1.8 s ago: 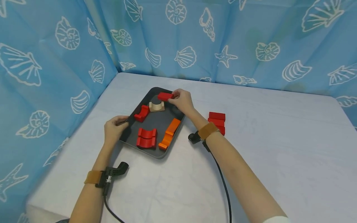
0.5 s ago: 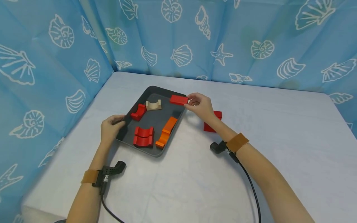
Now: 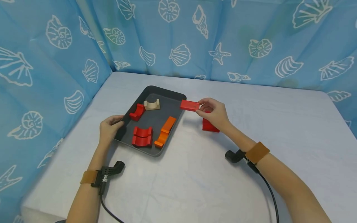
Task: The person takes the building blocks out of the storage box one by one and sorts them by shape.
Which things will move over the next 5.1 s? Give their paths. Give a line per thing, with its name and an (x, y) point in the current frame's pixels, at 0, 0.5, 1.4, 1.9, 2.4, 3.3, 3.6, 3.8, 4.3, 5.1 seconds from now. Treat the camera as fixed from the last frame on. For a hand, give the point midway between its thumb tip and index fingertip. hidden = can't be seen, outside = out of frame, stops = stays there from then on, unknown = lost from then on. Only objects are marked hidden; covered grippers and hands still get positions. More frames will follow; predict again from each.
red rectangular block: (190, 105) (210, 122) (213, 133) stops
right hand: (200, 107) (218, 123) (220, 134) (221, 134) (220, 135) (205, 110) (188, 110) (178, 110) (173, 116) (170, 122)

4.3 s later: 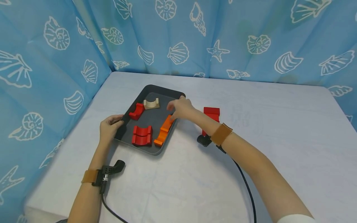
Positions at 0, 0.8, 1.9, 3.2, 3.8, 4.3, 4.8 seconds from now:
orange rectangular block: (168, 123) (165, 127) (157, 118) (207, 133) (212, 139) stops
right hand: (172, 114) (169, 121) (166, 118) (214, 134) (219, 138) stops

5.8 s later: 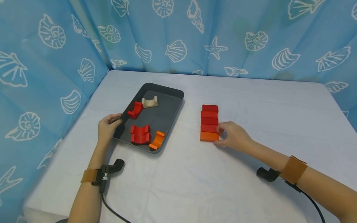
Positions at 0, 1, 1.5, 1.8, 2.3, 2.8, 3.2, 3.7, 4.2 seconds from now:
right hand: (217, 138) (198, 123) (171, 116) (160, 117) (151, 115) (149, 123) (149, 127) stops

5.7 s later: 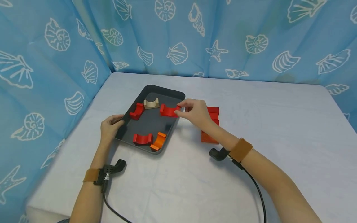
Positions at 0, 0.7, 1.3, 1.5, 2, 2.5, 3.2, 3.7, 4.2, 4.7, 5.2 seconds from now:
red arch block: (170, 111) (215, 100) (229, 107) (230, 106) (230, 110) (227, 110) stops
right hand: (180, 109) (224, 97) (237, 104) (238, 104) (236, 107) (234, 108) (233, 108) (229, 104) (214, 102) (189, 108) (168, 120)

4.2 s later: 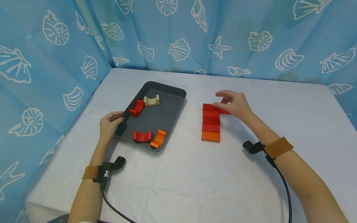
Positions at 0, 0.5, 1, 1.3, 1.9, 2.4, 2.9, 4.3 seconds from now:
red arch block: (143, 136) (143, 136) (143, 136) (143, 136) (143, 136) (143, 136) (143, 136) (159, 125)
right hand: (216, 100) (190, 106) (169, 118) (160, 124) (153, 133) (154, 135) (154, 134) (170, 122)

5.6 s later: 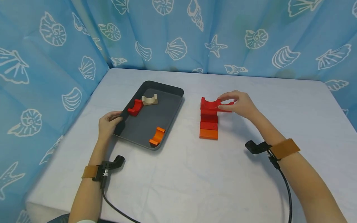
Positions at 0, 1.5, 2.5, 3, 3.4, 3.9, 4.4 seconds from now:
red arch block: (210, 104) (226, 112) stops
right hand: (220, 103) (234, 111) (234, 107) (224, 105) (200, 111) (176, 119) (165, 123)

